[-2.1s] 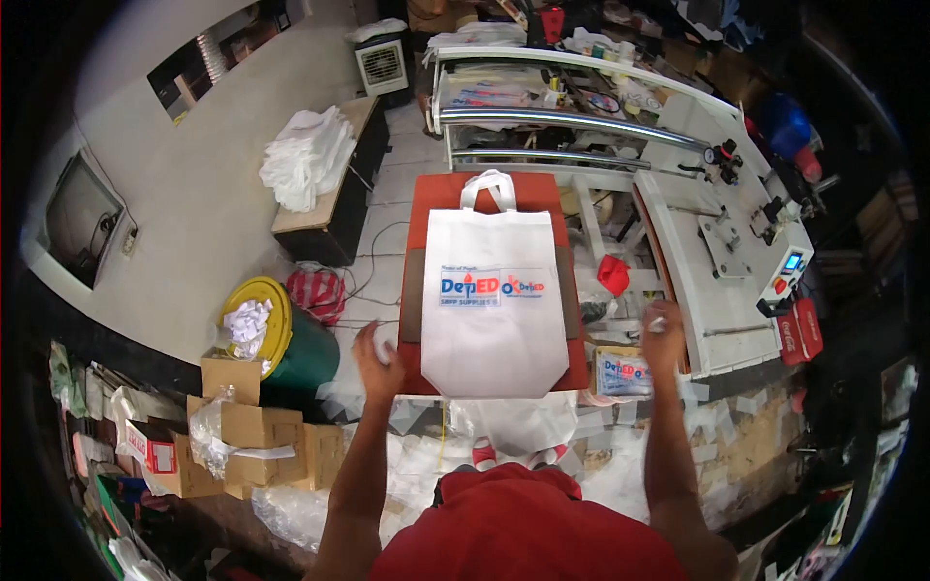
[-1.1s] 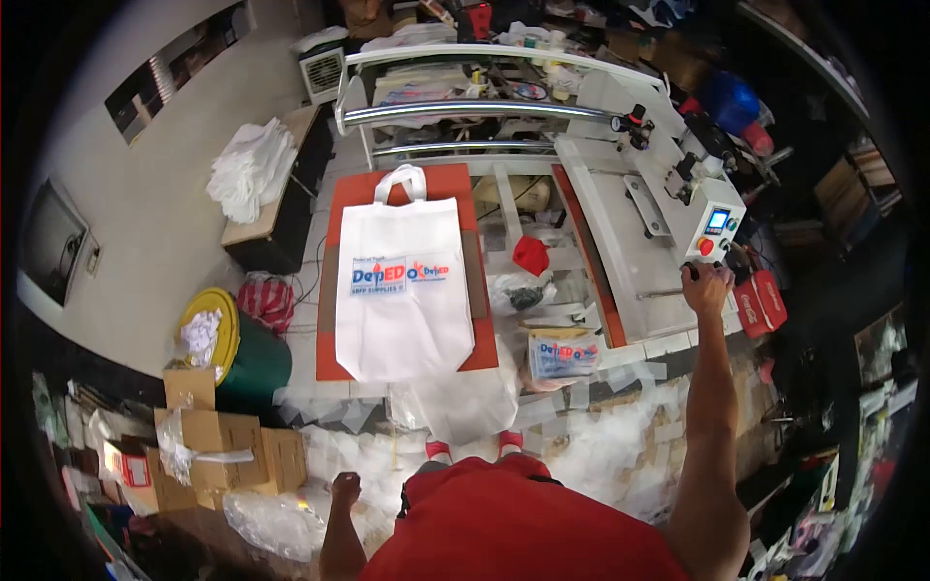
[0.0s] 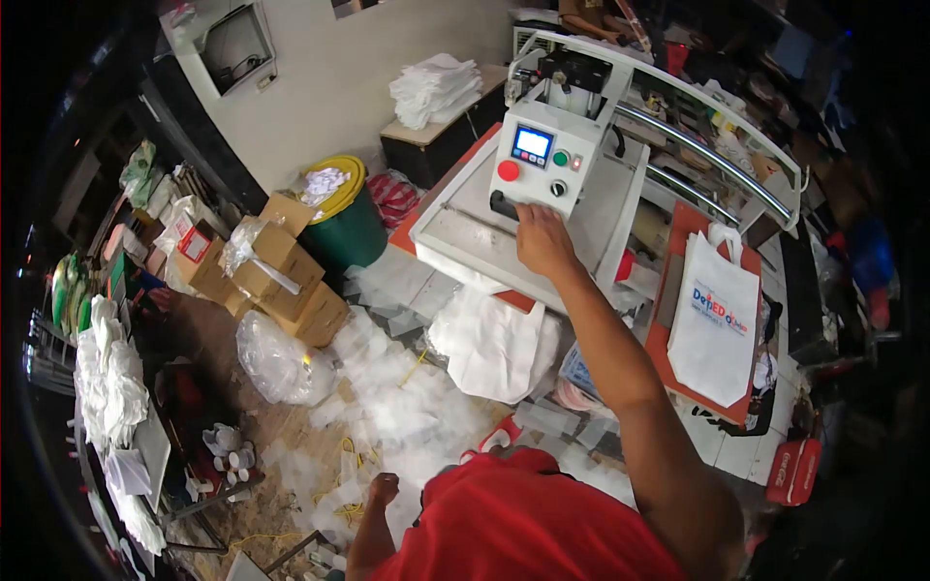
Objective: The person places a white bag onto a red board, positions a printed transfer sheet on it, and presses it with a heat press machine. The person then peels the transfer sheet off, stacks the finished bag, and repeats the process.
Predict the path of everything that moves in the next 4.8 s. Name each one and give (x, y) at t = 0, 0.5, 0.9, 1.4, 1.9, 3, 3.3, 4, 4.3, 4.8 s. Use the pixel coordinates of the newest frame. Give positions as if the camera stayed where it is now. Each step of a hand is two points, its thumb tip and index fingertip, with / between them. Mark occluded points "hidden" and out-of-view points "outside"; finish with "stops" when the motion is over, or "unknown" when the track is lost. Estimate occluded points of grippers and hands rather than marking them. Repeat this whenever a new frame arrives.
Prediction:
white heat press head with control box: (533, 200) (511, 171) stops
white tote bag: hidden hidden hidden (621, 331) (621, 331) (512, 346) (592, 353) (751, 308) (729, 325) (720, 325)
printed transfer sheet: (719, 309) (719, 309) (719, 309) (716, 313) (581, 288) hidden hidden hidden hidden hidden
left hand: (397, 480)/(399, 479) (415, 500)/(414, 500) (655, 390)/(654, 387) (751, 336)/(750, 329) (565, 314)/(563, 324) (460, 476)/(457, 480) (497, 407)/(481, 379) (707, 285)/(711, 272) (686, 312)/(691, 297) (681, 306)/(684, 290)
right hand: (525, 225)/(521, 205) (568, 344)/(569, 335) (653, 518)/(652, 521) (681, 494)/(678, 496) (669, 487)/(671, 485) (529, 349)/(532, 351) (600, 351)/(603, 338) (780, 322)/(778, 314) (753, 348)/(754, 340) (761, 348)/(761, 344)

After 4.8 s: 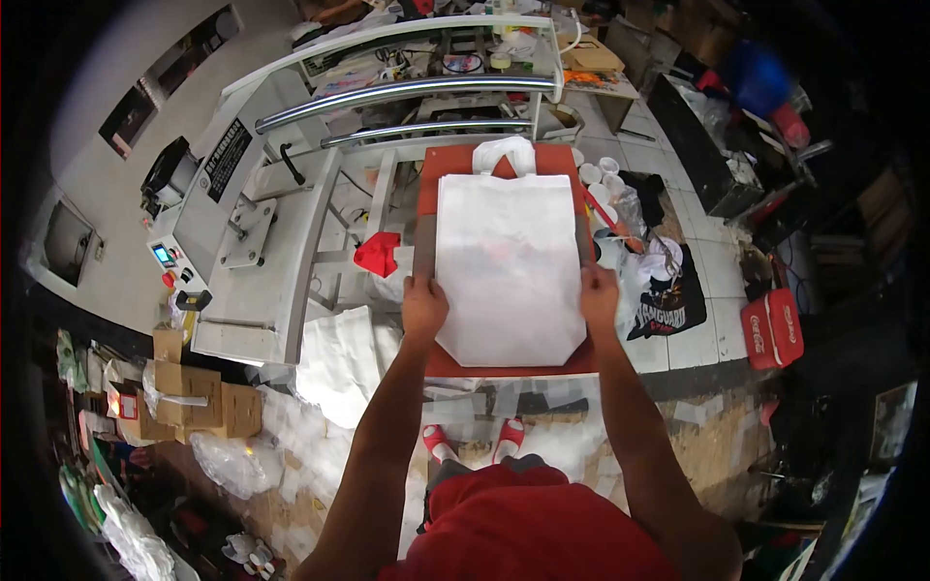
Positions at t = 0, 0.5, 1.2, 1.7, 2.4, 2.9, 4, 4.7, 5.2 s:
white heat press head with control box: (237, 251) (237, 251) (237, 251) (237, 251) (237, 251) (237, 251) (237, 251) (229, 269) (317, 253)
printed transfer sheet: hidden hidden (440, 360) (461, 455) (506, 252) stops
left hand: (430, 281)/(426, 260) (393, 499)/(391, 496) (394, 437)/(399, 440) (446, 441)/(453, 437) (461, 242)/(453, 233) (469, 291)/(463, 269) (393, 385)/(378, 368) (380, 535)/(381, 533) (340, 490)/(342, 491)
right hand: (587, 268)/(587, 261) (473, 380)/(478, 366) (419, 374)/(421, 370) (466, 443)/(471, 404) (568, 283)/(582, 259) (548, 291)/(556, 270) (452, 282)/(452, 268) (206, 309)/(202, 297) (271, 319)/(286, 304)

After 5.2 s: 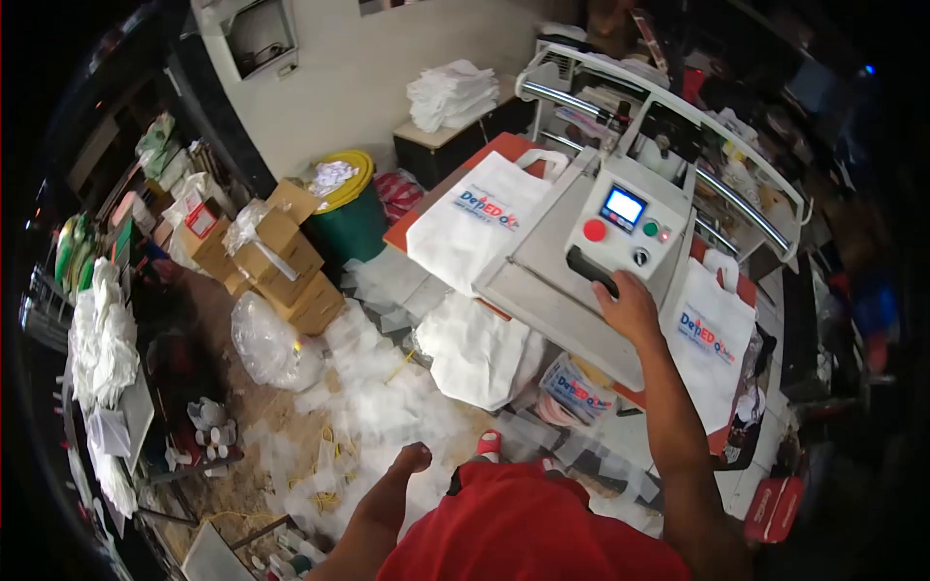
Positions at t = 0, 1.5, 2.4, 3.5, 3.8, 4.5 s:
white heat press head with control box: (603, 250) (724, 322) (723, 335) (720, 344) stops
white tote bag: (472, 349) (472, 349) (472, 349) (473, 378) (473, 386) (523, 313)
left hand: (428, 449)/(425, 450) (497, 256)/(494, 249) (524, 239)/(520, 231) (360, 420)/(349, 424) (338, 443)/(327, 449) (475, 241)/(482, 228)
right hand: (599, 283)/(613, 281) (721, 364)/(737, 372) (727, 372)/(739, 373) (506, 362)/(521, 367) (519, 368)/(525, 371) (630, 311)/(640, 294)

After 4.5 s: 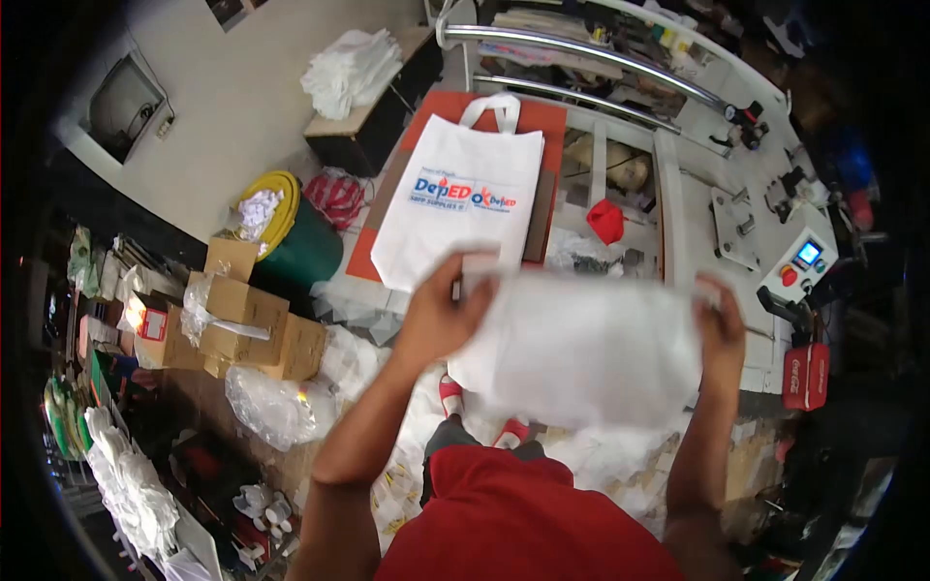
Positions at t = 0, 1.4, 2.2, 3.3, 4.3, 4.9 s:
white tote bag: (581, 349) (461, 205) stops
printed transfer sheet: (607, 336) (607, 336) (608, 339) (482, 282) (451, 186) (449, 187)
left hand: (490, 280)/(489, 254) (379, 231)/(378, 213) (386, 429)/(381, 427) (378, 286)/(385, 287) (410, 214)/(412, 194) (408, 212)/(408, 195)
right hand: (695, 302)/(699, 276) (541, 247)/(543, 242) (639, 337)/(644, 338) (556, 259)/(556, 251) (484, 219)/(494, 206) (485, 220)/(495, 206)

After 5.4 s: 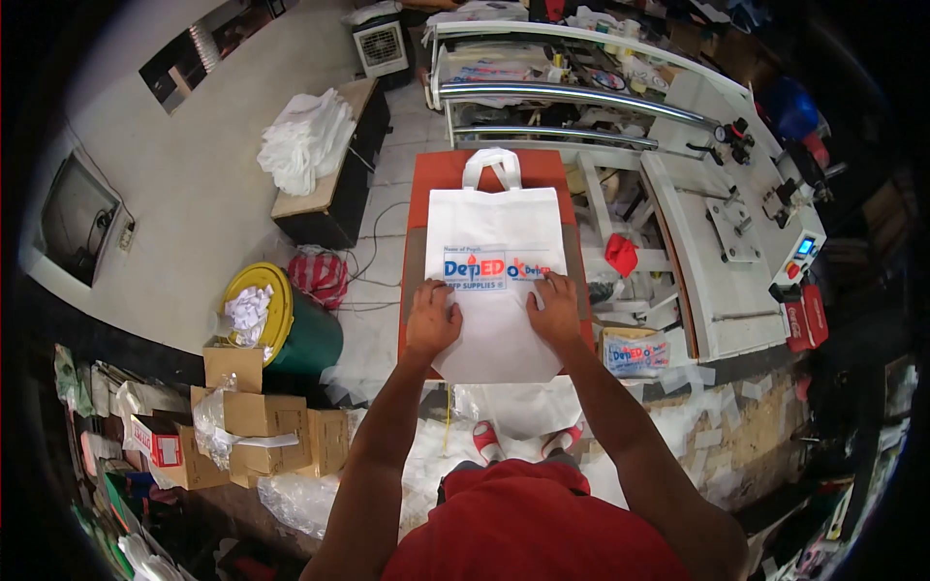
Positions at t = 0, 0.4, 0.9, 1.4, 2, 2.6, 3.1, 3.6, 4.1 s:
white heat press head with control box: (734, 247) (734, 247) (736, 242) (727, 243) (618, 245) (509, 251) (479, 231) stops
left hand: (454, 304)/(451, 286) (356, 357)/(349, 347) (406, 504)/(407, 511) (409, 474)/(407, 473) (503, 511)/(505, 515) (526, 555)/(528, 555) (573, 543)/(567, 542) (766, 299)/(765, 290) (727, 248)/(721, 248)
right hand: (534, 292)/(538, 278) (705, 299)/(709, 294) (774, 287)/(785, 281) (757, 291)/(764, 290) (665, 311)/(670, 300) (585, 343)/(578, 307) (701, 413)/(702, 411) (738, 432)/(737, 435) (753, 404)/(751, 408)

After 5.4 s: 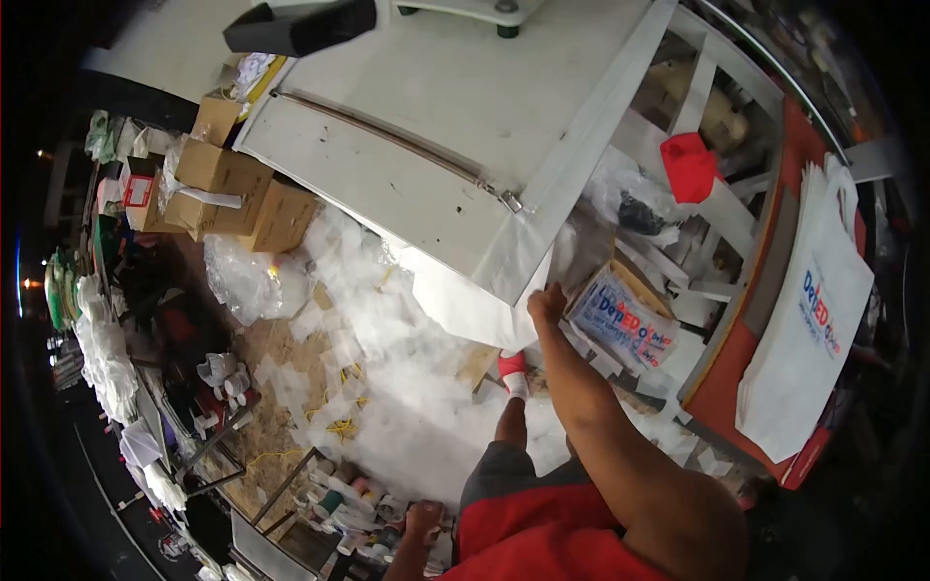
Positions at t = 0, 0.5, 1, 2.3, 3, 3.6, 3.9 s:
white tote bag: (472, 305) (585, 503) hidden (800, 322) stops
printed transfer sheet: (622, 321) (622, 321) (622, 321) (622, 321) (626, 317) (808, 464) (835, 332)
left hand: (439, 500)/(436, 502) (448, 487)/(410, 425) unknown
right hand: (538, 286)/(546, 282) (737, 466)/(760, 387) unknown

